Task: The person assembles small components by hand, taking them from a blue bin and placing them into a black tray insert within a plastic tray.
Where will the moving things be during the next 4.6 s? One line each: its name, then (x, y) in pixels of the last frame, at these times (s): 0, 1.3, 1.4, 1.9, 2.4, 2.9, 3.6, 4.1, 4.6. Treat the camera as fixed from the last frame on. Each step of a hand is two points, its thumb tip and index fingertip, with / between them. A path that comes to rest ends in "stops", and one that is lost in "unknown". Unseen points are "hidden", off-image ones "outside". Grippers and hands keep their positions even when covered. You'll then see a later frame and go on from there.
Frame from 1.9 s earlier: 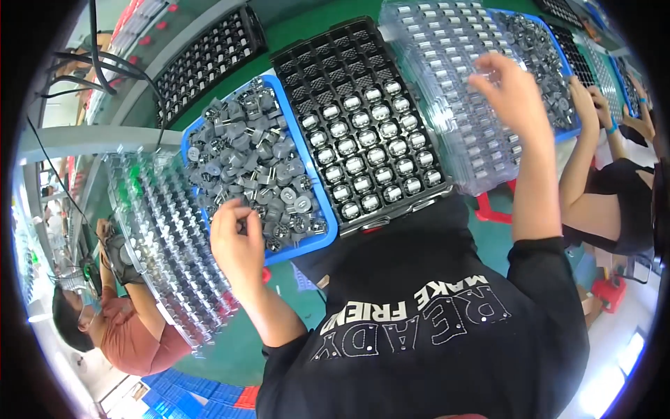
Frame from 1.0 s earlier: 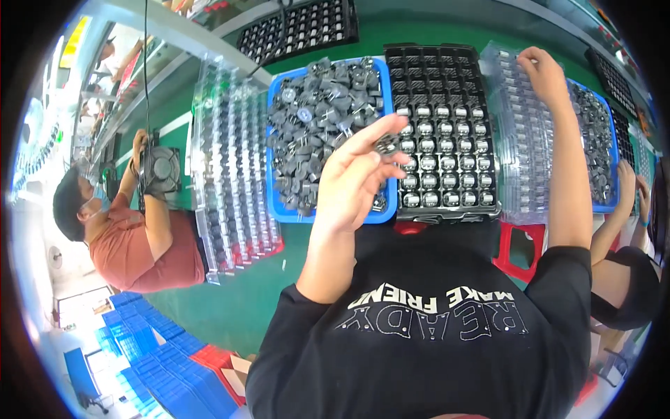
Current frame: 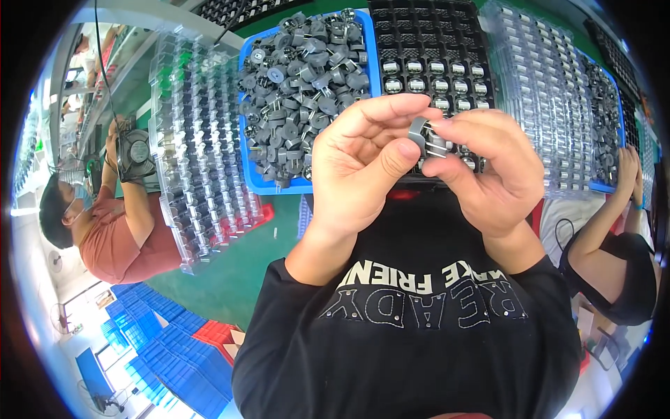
gray round plastic housing with pins: (422, 136) hidden hidden hidden hidden (476, 52) stops
small silver metal cylinder: (437, 144) hidden hidden hidden hidden (476, 52) stops
gray round plastic housing with pins: hidden hidden hidden hidden hidden hidden hidden (388, 146) (408, 161)
small silver metal cylinder: hidden hidden hidden hidden hidden hidden hidden (438, 147) (421, 165)
right hand: (421, 167)/(441, 127) (475, 77)/(481, 78) (476, 60)/(480, 60) (482, 58)/(480, 56) (474, 52)/(473, 47) (547, 37)/(554, 40) (552, 51)/(547, 41) (435, 157)/(437, 132) (403, 187)/(420, 153)

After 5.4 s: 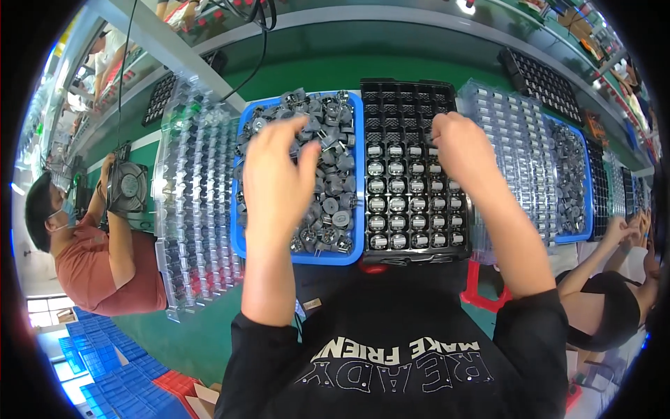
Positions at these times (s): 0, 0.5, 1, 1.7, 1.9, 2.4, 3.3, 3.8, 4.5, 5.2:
gray round plastic housing with pins: (417, 165) (429, 136) stops
small silver metal cylinder: (421, 166) (430, 136) (430, 136) (430, 136) (430, 136) (430, 136) hidden hidden hidden hidden
gray round plastic housing with pins: hidden hidden hidden (323, 164) (346, 204) (376, 229) (408, 128) (415, 135) (408, 135) (408, 135)
small silver metal cylinder: hidden hidden hidden hidden hidden (388, 234) (410, 155) (415, 135) (410, 135) (410, 135)
left hand: (311, 146)/(303, 123) (293, 138)/(288, 119) (294, 144)/(295, 127) (321, 177)/(327, 137) (333, 213)/(349, 170) (375, 246)/(368, 189) (289, 90)/(285, 76) (290, 103)/(286, 95) (313, 199)/(310, 170) (302, 79)/(277, 70)
right hand: (442, 139)/(443, 137) (475, 116)/(481, 102) (507, 104)/(517, 105) (515, 100)/(517, 96) (486, 137)/(482, 125) (383, 249)/(398, 219) (418, 125)/(419, 123) (426, 138)/(426, 126) (535, 124)/(544, 131) (537, 130)/(538, 133)

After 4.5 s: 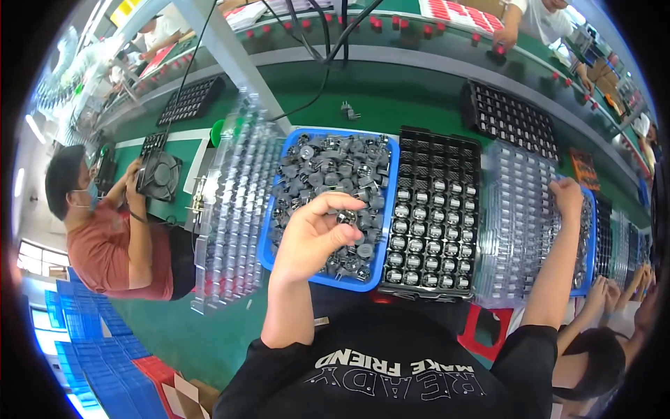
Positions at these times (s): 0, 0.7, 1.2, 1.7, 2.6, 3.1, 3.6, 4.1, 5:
gray round plastic housing with pins: (347, 218) hidden hidden hidden (397, 253) (401, 266) (400, 271) (397, 274) (419, 186)
small silver metal cylinder: hidden hidden hidden hidden (423, 270) (410, 273) (411, 278) (408, 281) hidden
left hand: (352, 226)/(354, 201) (348, 112)/(326, 98) (366, 123)/(359, 115) (373, 191)/(360, 176) (384, 257)/(399, 230) (395, 257)/(413, 251) (398, 262)/(412, 256) (396, 271)/(406, 263) (363, 212)/(369, 194)
right hand: (552, 184)/(559, 191) (552, 190)/(552, 192) (555, 193)/(555, 191) (553, 188)/(554, 183) (414, 279)/(432, 255) (399, 292)/(413, 266) (399, 295)/(415, 269) (396, 301)/(413, 273) (433, 186)/(436, 184)

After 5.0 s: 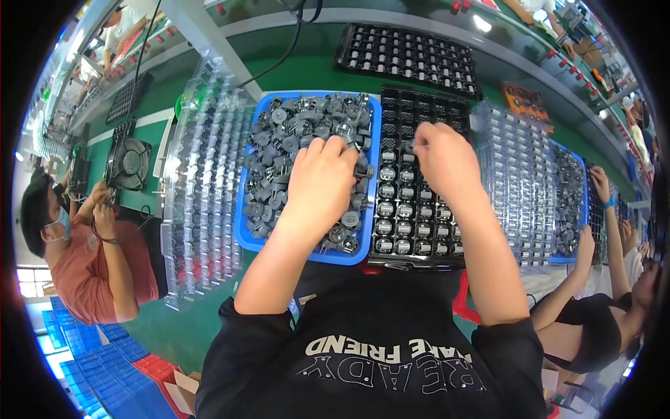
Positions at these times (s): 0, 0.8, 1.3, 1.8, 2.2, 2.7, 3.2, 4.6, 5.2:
gray round plastic housing with pins: hidden (327, 177) (327, 217) (356, 215) (352, 207) (399, 191) (401, 216) hidden (394, 146)
small silver metal cylinder: hidden hidden hidden hidden hidden (471, 195) (412, 225) hidden hidden
orange fixture plate: (526, 106) (526, 106) (526, 106) (526, 106) (526, 106) (526, 106) (526, 106) (526, 106) (452, 81)
batch of gray plastic housings: (526, 104) (526, 104) (526, 104) (526, 104) (526, 104) (526, 104) (526, 104) (526, 104) (453, 78)
left hand: (348, 179)/(354, 158) (331, 183)/(338, 167) (327, 226)/(341, 198) (355, 230)/(367, 182) (339, 210)/(353, 190) (383, 188)/(400, 168) (392, 223)/(402, 191) (354, 244)/(353, 218) (298, 235)/(302, 220)
right hand: (423, 149)/(426, 146) (518, 135)/(528, 137) (522, 115)/(530, 119) (521, 119)/(525, 118) (520, 127)/(522, 122) (471, 203)/(476, 180) (402, 238)/(419, 213) (398, 143)/(398, 141) (471, 89)/(473, 96)

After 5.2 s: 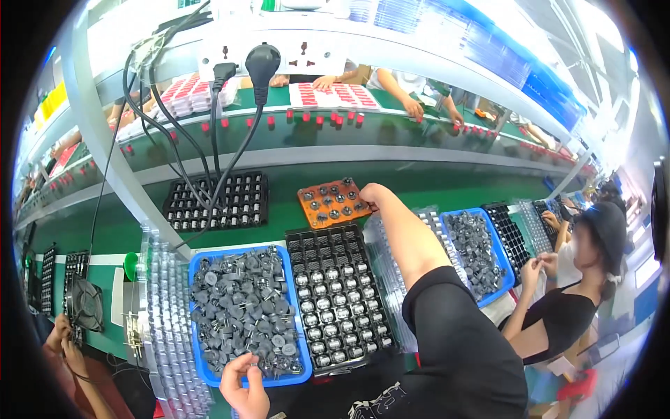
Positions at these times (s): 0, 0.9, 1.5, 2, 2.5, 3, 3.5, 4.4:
orange fixture plate: (334, 202) (327, 196) (316, 322) (264, 320) (294, 300) (354, 260) (313, 147) (323, 136)
batch of gray plastic housings: (334, 200) (324, 195) (304, 332) (217, 340) hidden hidden hidden hidden
left hand: (248, 368)/(248, 356) (268, 344)/(260, 325) (288, 342)/(291, 324) (291, 360)/(261, 314) (275, 328)/(257, 310) (272, 352)/(253, 335) (269, 365)/(244, 345) (254, 354)/(242, 344)
right hand: (355, 196)/(359, 201) (364, 172)/(359, 174) (377, 263)/(351, 265) (278, 282)/(276, 268) (304, 274)/(297, 254) (365, 226)/(356, 216) (320, 137)/(318, 134) (325, 177)/(321, 167)

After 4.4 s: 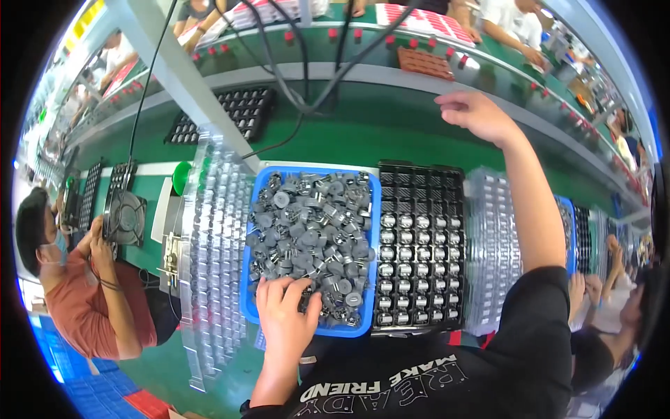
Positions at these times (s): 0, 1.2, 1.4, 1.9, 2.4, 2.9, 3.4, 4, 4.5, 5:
gray round plastic housing with pins: (308, 296) (294, 288) (309, 300) (367, 294) (406, 316) (407, 318) (433, 274) (438, 240) (440, 216) (440, 216)
small silver metal cylinder: hidden hidden hidden hidden (419, 318) (415, 321) (439, 276) (441, 241) (440, 216) (440, 216)
gray round plastic housing with pins: hidden hidden hidden hidden hidden hidden hidden hidden (321, 256) (389, 301)
left hand: (314, 296)/(305, 283) (296, 289)/(285, 267) (313, 301)/(305, 283) (352, 292)/(366, 263) (395, 316)/(404, 285) (397, 322)/(401, 290) (354, 273)/(354, 246) (323, 247)/(317, 232) (324, 265)/(321, 240) (390, 313)/(389, 284)
right hand: (446, 118)/(441, 105) (521, 230)/(532, 229) (522, 232)/(529, 230) (527, 230)/(530, 223) (416, 312)/(421, 299) (401, 323)/(413, 306) (439, 274)/(442, 270) (452, 209)/(453, 200) (517, 216)/(526, 215) (533, 219)/(533, 213)

